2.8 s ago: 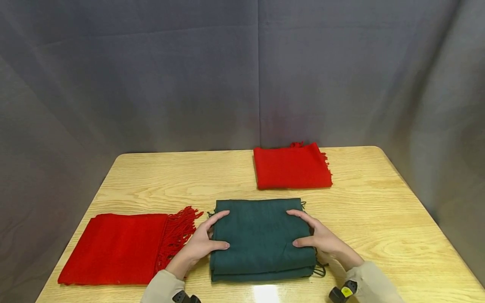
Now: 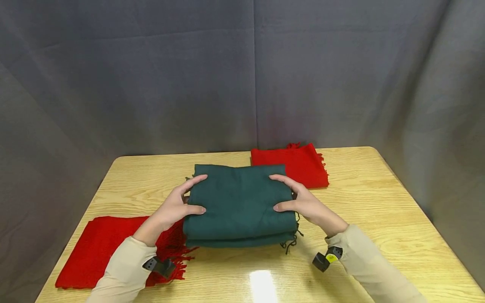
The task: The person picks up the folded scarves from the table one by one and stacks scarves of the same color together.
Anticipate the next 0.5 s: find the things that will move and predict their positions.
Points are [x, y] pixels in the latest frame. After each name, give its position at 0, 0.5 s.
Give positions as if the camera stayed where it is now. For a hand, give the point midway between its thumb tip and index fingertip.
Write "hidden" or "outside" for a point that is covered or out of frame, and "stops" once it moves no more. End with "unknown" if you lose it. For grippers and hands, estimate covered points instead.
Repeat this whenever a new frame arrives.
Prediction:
stack of folded dark green scarves: [240, 205] [234, 195]
left hand: [210, 190] [204, 182]
right hand: [271, 190] [264, 180]

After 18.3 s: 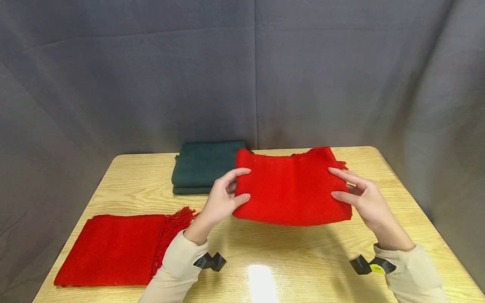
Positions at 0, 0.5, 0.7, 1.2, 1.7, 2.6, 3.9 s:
folded red scarf with tucked fringe: [291, 189] [286, 202] [284, 208] [280, 221] [274, 235] [272, 243] [272, 242]
left hand: [252, 182] [247, 196] [246, 202] [244, 216] [241, 225] [234, 234] [198, 230]
right hand: [325, 178] [321, 190] [319, 196] [313, 208] [305, 222] [309, 234] [274, 216]

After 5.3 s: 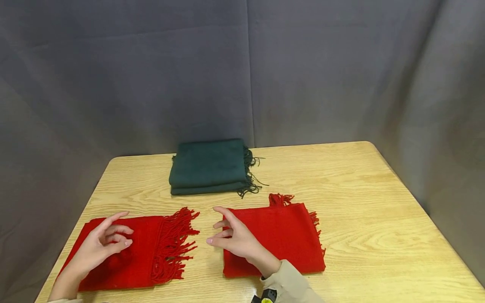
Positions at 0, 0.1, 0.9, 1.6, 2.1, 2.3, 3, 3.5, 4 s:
left hand: [139, 222] [134, 222] [109, 227] [96, 229] [98, 227] [98, 228] [105, 227] [104, 228] [100, 227]
right hand: [214, 219] [210, 221] [191, 231] [176, 231] [163, 233] [159, 233] [150, 237] stops

